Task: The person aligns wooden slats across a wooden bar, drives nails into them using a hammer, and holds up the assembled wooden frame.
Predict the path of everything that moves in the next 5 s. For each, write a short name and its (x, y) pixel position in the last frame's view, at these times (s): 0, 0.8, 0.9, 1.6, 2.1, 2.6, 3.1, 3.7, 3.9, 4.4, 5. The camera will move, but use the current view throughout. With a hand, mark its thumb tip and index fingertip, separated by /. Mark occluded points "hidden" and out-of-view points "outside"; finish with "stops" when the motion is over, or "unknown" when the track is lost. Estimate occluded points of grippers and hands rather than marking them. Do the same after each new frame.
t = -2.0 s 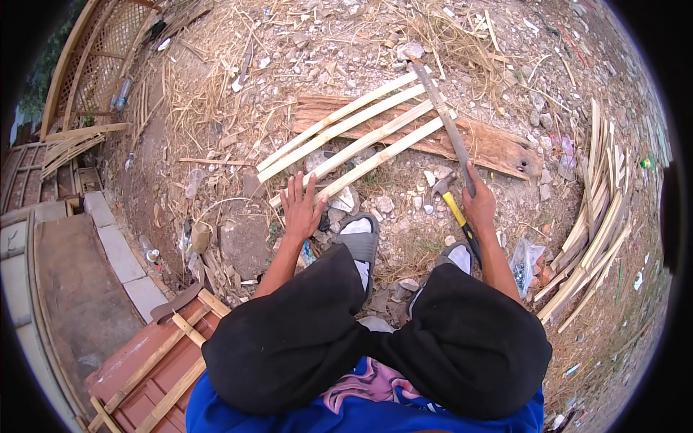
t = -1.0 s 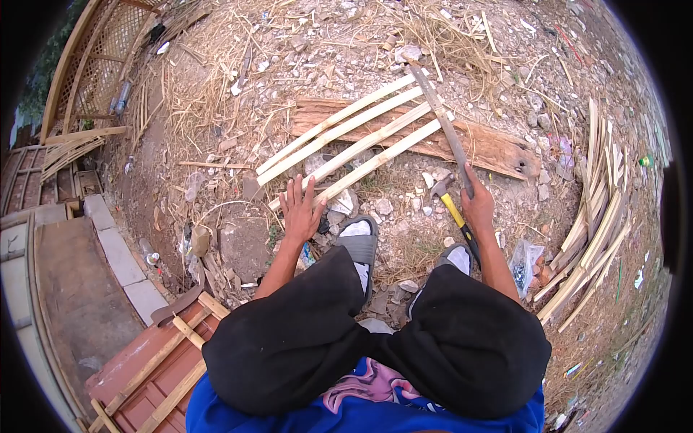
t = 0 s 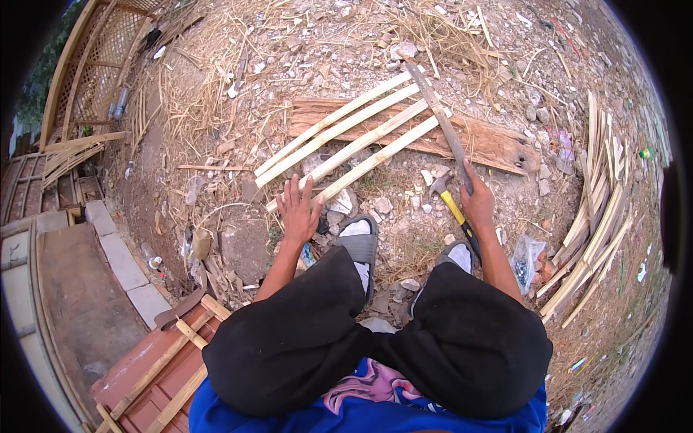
dark wooden bar: (445, 122) (444, 121) (444, 121) (446, 122) (445, 123) (449, 128) (448, 128) (448, 127) (461, 150) (462, 156) (462, 156)
left hand: (320, 199)/(306, 177) (303, 175)/(285, 158) (303, 175)/(285, 158) (307, 179)/(287, 160) (307, 179)/(287, 160) (307, 178)/(288, 160) (306, 179)/(288, 160) (306, 179)/(297, 161) (303, 183)/(292, 164) (271, 219)/(263, 205) (237, 216)/(232, 203)
right hand: (464, 189)/(466, 161) (464, 189)/(466, 160) (464, 188)/(466, 160) (464, 188)/(467, 161) (463, 189)/(466, 161) (463, 188)/(466, 161) (462, 185)/(466, 160) (461, 191)/(470, 165) (488, 212)/(496, 197) (525, 273)/(525, 268) (515, 269)/(521, 271)

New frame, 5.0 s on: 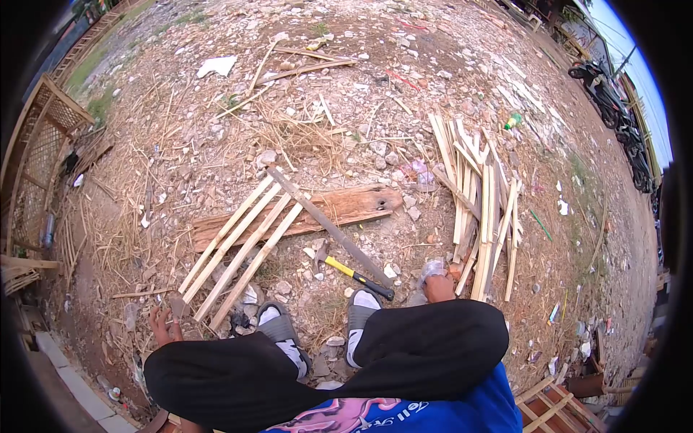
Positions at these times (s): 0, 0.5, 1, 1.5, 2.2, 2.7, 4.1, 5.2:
yellow-handled claw hammer: (345, 271) (345, 271) (345, 271) (345, 271) (337, 267) (400, 241) (337, 201) (369, 198)
small metal nail: hidden hidden (343, 210) (330, 213) (259, 240) (280, 236) (302, 195) (304, 194)
left hand: (172, 322)/(166, 311) (108, 327)/(100, 313) (309, 240)/(303, 229) (325, 217)/(322, 205) (257, 243)/(255, 240) (278, 239)/(275, 236) (301, 197)/(298, 194) (303, 197)/(301, 193)
right hand: (422, 286)/(429, 285) (429, 278)/(432, 275) (343, 213)/(343, 212) (336, 219)/(336, 214) (341, 281)/(346, 271) (393, 266)/(395, 260) (338, 208)/(339, 202) (366, 193)/(361, 201)

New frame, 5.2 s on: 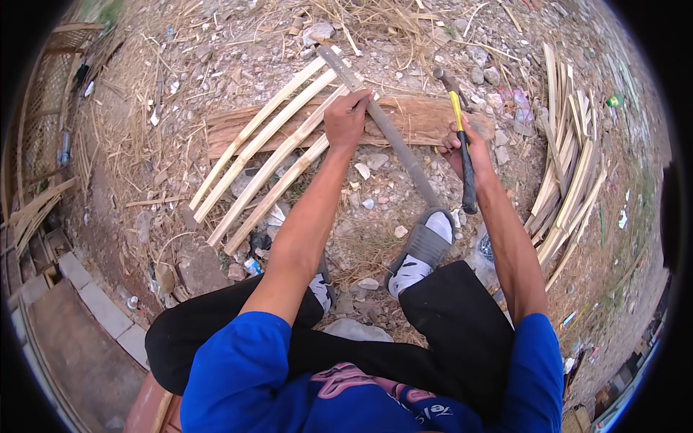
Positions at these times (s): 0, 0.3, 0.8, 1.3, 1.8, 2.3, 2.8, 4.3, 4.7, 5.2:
yellow-handled claw hammer: (459, 121) (469, 119) (427, 109) (404, 120) (402, 118) (400, 119) (403, 117) (399, 117) stops
right hand: (462, 118)/(452, 126) (465, 121)/(458, 122) (426, 124)/(430, 122) (408, 137)/(414, 134) (407, 134)/(413, 133) (405, 135)/(411, 133) (405, 133)/(410, 126) (403, 133)/(408, 130) stops

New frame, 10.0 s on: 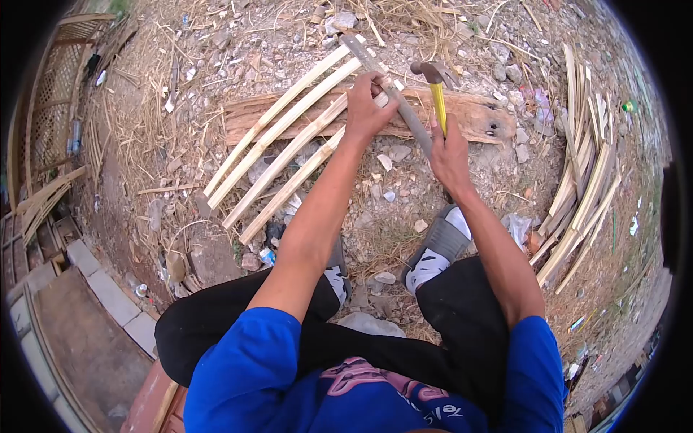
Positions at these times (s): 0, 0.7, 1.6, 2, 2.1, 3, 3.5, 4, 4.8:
yellow-handled claw hammer: (440, 107) (427, 121) stops
left hand: (392, 96)/(382, 79) (379, 110)/(371, 93) (366, 121)/(363, 109) (367, 122)/(364, 109) (367, 122)/(364, 110) (362, 114)/(347, 94) (363, 116)/(355, 109) (363, 116)/(353, 108) (364, 115)/(349, 101)
right hand: (432, 124)/(440, 125) (419, 137)/(432, 135) stops

